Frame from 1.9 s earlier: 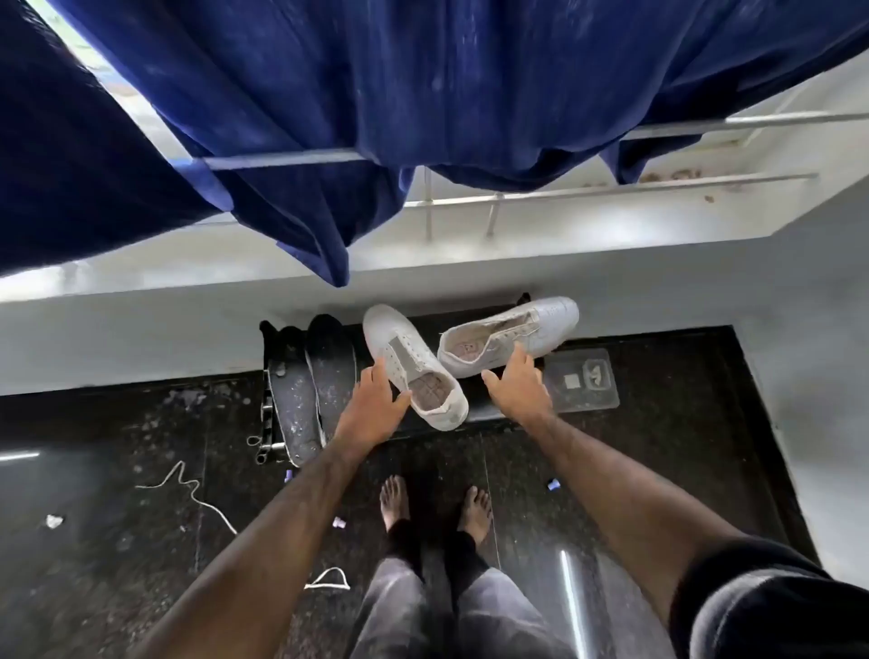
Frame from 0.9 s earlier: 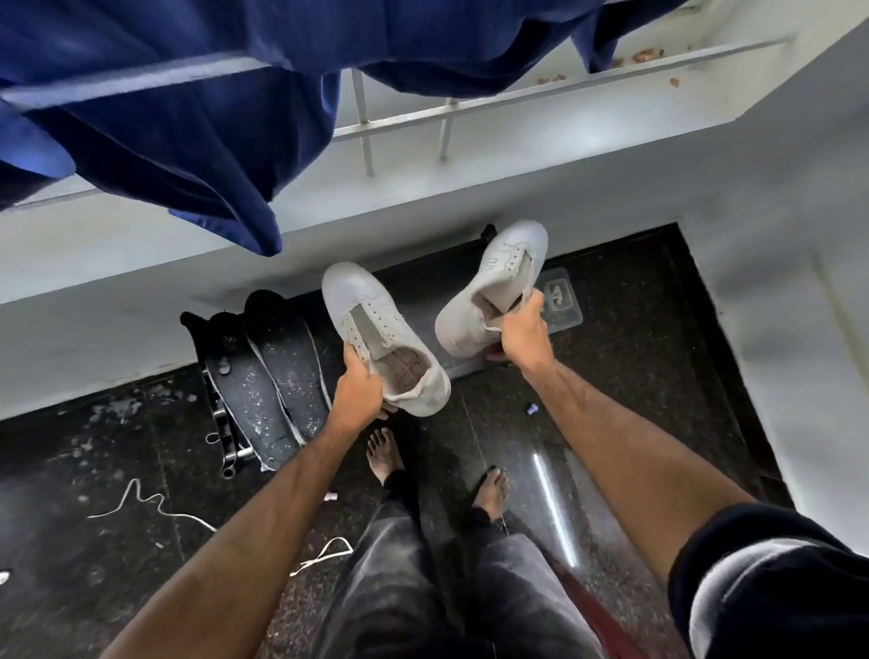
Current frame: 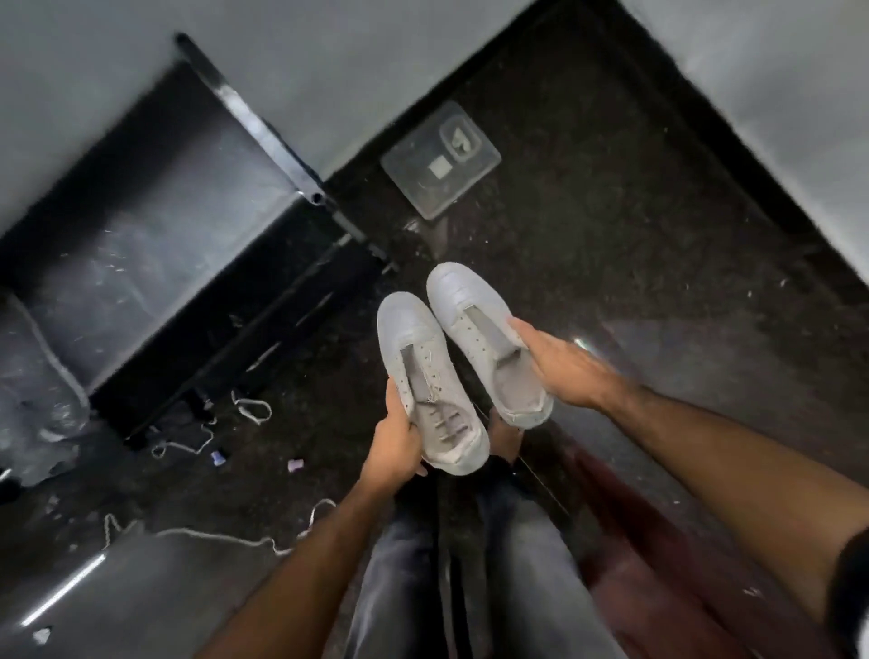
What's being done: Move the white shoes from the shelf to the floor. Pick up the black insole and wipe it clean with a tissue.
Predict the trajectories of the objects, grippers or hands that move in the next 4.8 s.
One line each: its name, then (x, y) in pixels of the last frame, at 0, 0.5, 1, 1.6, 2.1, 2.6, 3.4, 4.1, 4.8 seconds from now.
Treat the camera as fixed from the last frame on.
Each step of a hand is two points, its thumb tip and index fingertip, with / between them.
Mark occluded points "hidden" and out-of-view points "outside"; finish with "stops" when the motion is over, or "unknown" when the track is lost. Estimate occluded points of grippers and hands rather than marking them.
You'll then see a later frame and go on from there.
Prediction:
white sneaker: (430, 385) (405, 341) stops
white sneaker: (489, 345) (439, 323) (434, 313) (435, 317) (444, 336) stops
black insole with grey spot: (20, 435) (20, 435) (20, 435) (20, 435) (20, 435) (20, 435) (20, 435) outside (27, 396)
left hand: (419, 418)/(402, 367) (403, 359)/(385, 339) (401, 361)/(382, 340) (410, 366)/(392, 345) (392, 387)/(358, 351) (72, 470)/(43, 435) outside outside outside
right hand: (529, 358)/(506, 315) (466, 336)/(450, 306) (465, 331)/(447, 301) (459, 337)/(458, 309) (429, 361)/(422, 300) (159, 374)/(119, 309) outside outside (49, 398)/(19, 396)

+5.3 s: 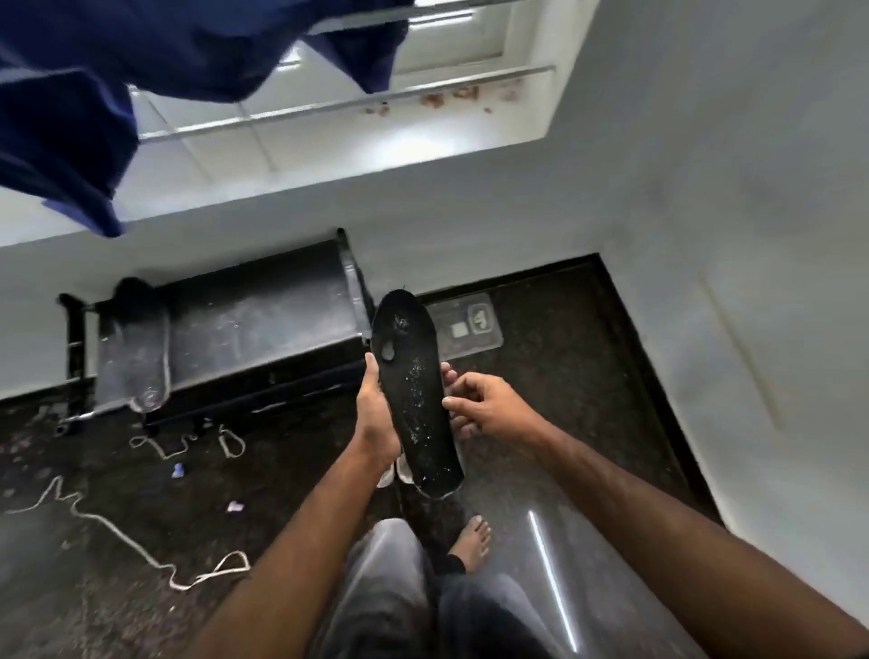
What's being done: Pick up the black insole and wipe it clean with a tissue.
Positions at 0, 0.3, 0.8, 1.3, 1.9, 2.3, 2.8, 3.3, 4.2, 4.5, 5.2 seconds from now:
black insole with grey spot: (415, 393) (447, 349) (454, 340) (456, 343) (472, 343) (450, 347) (312, 396) (303, 471) (284, 567) (268, 601) (202, 611)
crumpled white tissue: (479, 319) (479, 319) (479, 319) (480, 315) (500, 305) (479, 305) (370, 355) (323, 399) (257, 526) (260, 540) (166, 578)
left hand: (370, 351)/(440, 369) (417, 316)/(467, 325) (434, 320)/(464, 324) (441, 332)/(460, 333) (450, 323)/(481, 325) (424, 317)/(462, 328) (274, 357)/(332, 368) (274, 438)/(318, 445) (240, 552)/(292, 535) (218, 588)/(272, 568) (136, 605)/(198, 582)
right hand: (446, 404)/(450, 404) (523, 349)/(522, 354) (508, 328)/(503, 331) (484, 331)/(481, 322) (502, 305)/(505, 306) (478, 309)/(478, 296) (367, 359)/(369, 362) (326, 404)/(315, 394) (271, 532)/(255, 539) (267, 556)/(254, 557) (163, 592)/(163, 593)

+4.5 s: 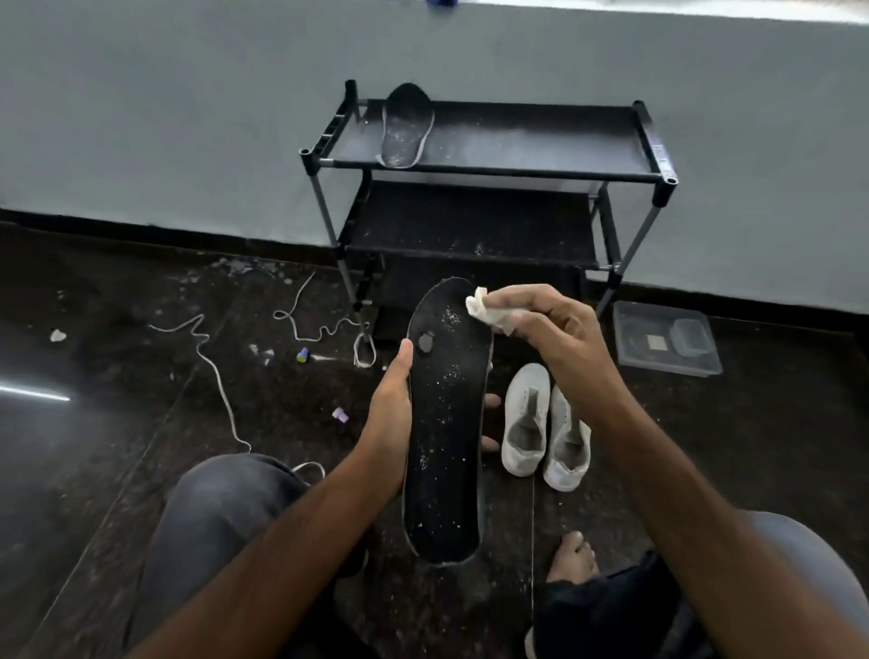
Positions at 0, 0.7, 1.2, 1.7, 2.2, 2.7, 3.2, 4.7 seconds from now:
black insole with grey spot: (447, 420) (350, 386) (336, 372) (337, 372) (348, 372) (347, 363) (351, 362) (360, 352)
crumpled white tissue: (489, 310) (332, 326) (305, 318) (312, 293) (342, 287) (384, 262) (389, 247) (354, 315)
left hand: (412, 341)/(484, 362) (299, 319)/(380, 334) (285, 314)/(357, 325) (283, 314)/(360, 328) (293, 316)/(369, 329) (295, 316)/(370, 329) (301, 314)/(374, 324) (306, 318)/(366, 309)
right hand: (507, 316)/(492, 307) (330, 328)/(329, 330) (307, 313)/(301, 313) (312, 287)/(311, 289) (341, 283)/(341, 288) (369, 257)/(378, 268) (384, 243)/(385, 245) (357, 314)/(356, 318)

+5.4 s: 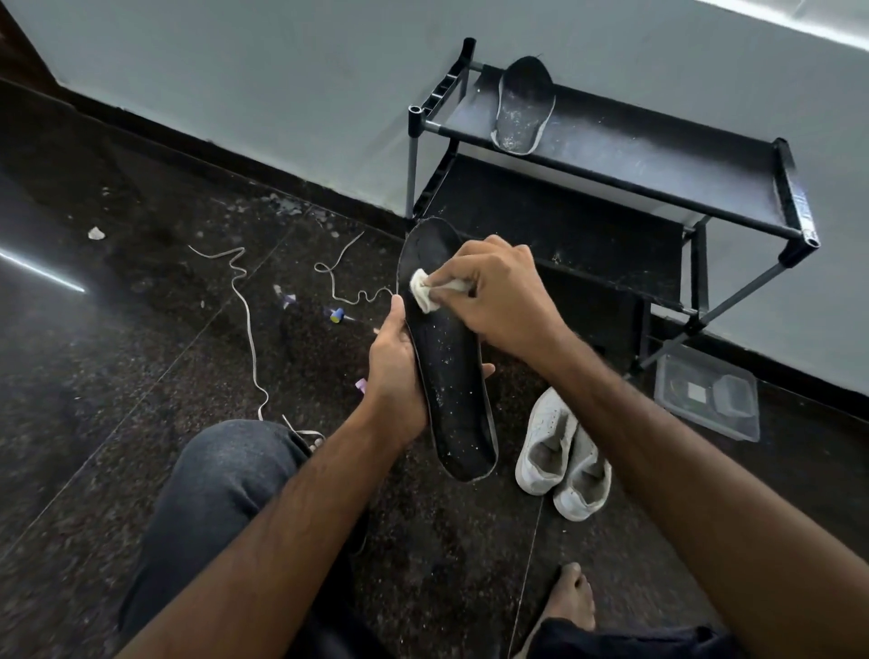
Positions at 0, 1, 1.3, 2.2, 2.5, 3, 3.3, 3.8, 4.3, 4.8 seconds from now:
crumpled white tissue: (425, 289) (504, 235) (431, 310) (433, 319) (481, 262) (457, 291) (482, 278) (471, 313) (472, 300) (478, 301)
left hand: (400, 298)/(461, 303) (405, 298)/(468, 312) (401, 296)/(462, 308) (405, 299)/(467, 305) (402, 298)/(462, 303) (405, 295)/(466, 309) (404, 298)/(470, 304) (401, 295)/(468, 308) (406, 295)/(468, 302) (427, 299)/(479, 305)
right hand: (433, 290)/(428, 284) (510, 229)/(504, 230) (441, 309)/(434, 311) (443, 318)/(437, 317) (491, 262)/(488, 265) (473, 290)/(463, 298) (491, 273)/(490, 286) (480, 314)/(472, 299) (483, 302)/(476, 294) (489, 303)/(482, 299)

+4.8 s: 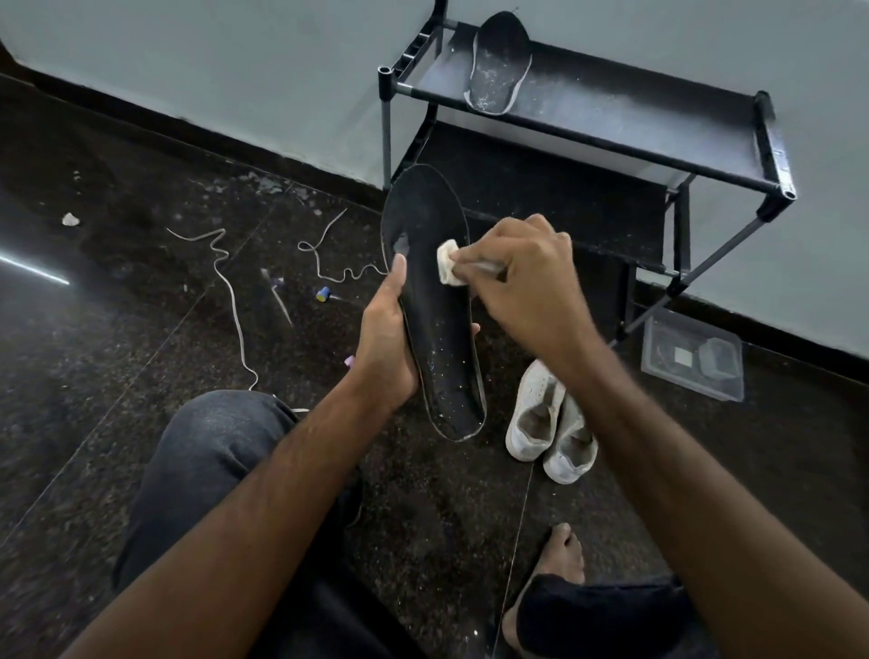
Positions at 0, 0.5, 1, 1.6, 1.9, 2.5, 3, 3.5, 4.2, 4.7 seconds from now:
black insole with grey spot: (436, 303) (440, 310) (441, 310) (439, 319) (442, 319) (440, 313) (443, 313) (418, 275) (423, 268) (424, 262)
crumpled white tissue: (449, 262) (449, 260) (447, 271) (445, 263) (464, 268) (440, 277) (450, 292) (511, 403) (501, 348) (469, 355)
left hand: (399, 263)/(453, 269) (419, 278)/(459, 279) (421, 279)/(463, 283) (417, 278)/(460, 286) (418, 278)/(460, 286) (417, 278)/(461, 284) (425, 276)/(472, 289) (380, 264)/(448, 270) (383, 260)/(459, 272) (383, 258)/(461, 272)
right hand: (461, 264)/(454, 261) (461, 261)/(453, 264) (466, 271)/(455, 273) (461, 262)/(451, 270) (476, 265)/(463, 257) (463, 273)/(447, 278) (461, 291)/(450, 284) (507, 380)/(502, 391) (500, 332)/(490, 336) (479, 346)/(469, 344)

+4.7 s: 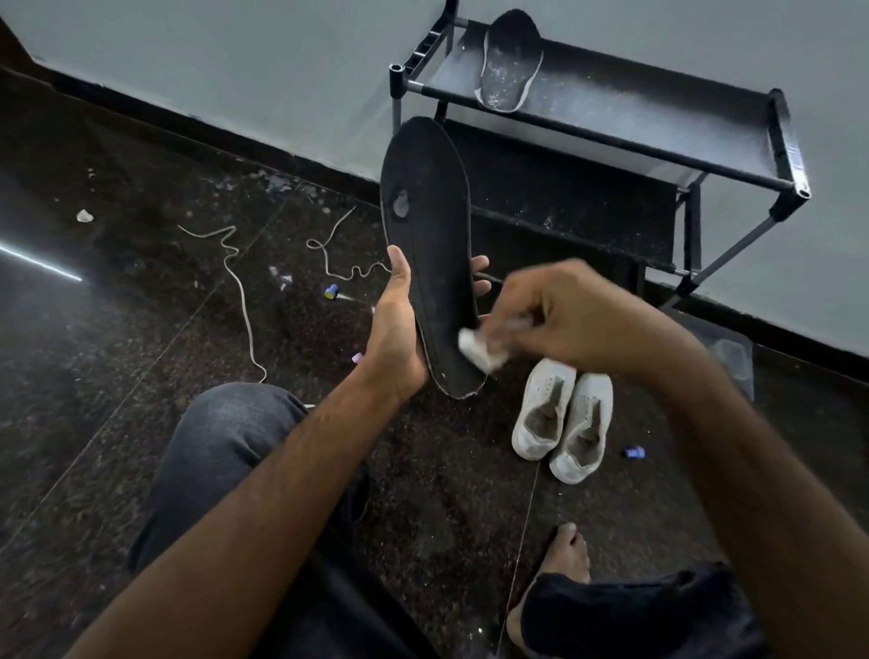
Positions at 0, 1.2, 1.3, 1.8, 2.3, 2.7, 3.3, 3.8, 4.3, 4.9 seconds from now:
black insole with grey spot: (434, 258) (425, 252) (425, 247) (428, 247) (437, 267) (448, 266) (433, 258) (455, 273) (484, 299) (482, 342)
crumpled white tissue: (479, 349) (453, 433) (505, 487) (502, 497) (504, 421) (472, 260) (439, 369) (501, 285) (551, 268) (462, 298)
left hand: (394, 253)/(470, 268) (383, 255)/(467, 264) (382, 253)/(464, 259) (385, 255)/(465, 262) (398, 263)/(463, 271) (419, 258)/(469, 270) (396, 257)/(469, 272) (443, 257)/(487, 279) (484, 300)/(472, 283) (495, 315)/(483, 231)
right hand: (489, 341)/(479, 338) (460, 414)/(453, 424) (513, 472)/(500, 478) (508, 484)/(495, 487) (503, 390)/(500, 396) (482, 267)/(479, 265) (457, 374)/(448, 385) (505, 290)/(496, 276) (558, 274)/(543, 269) (481, 307)/(462, 291)

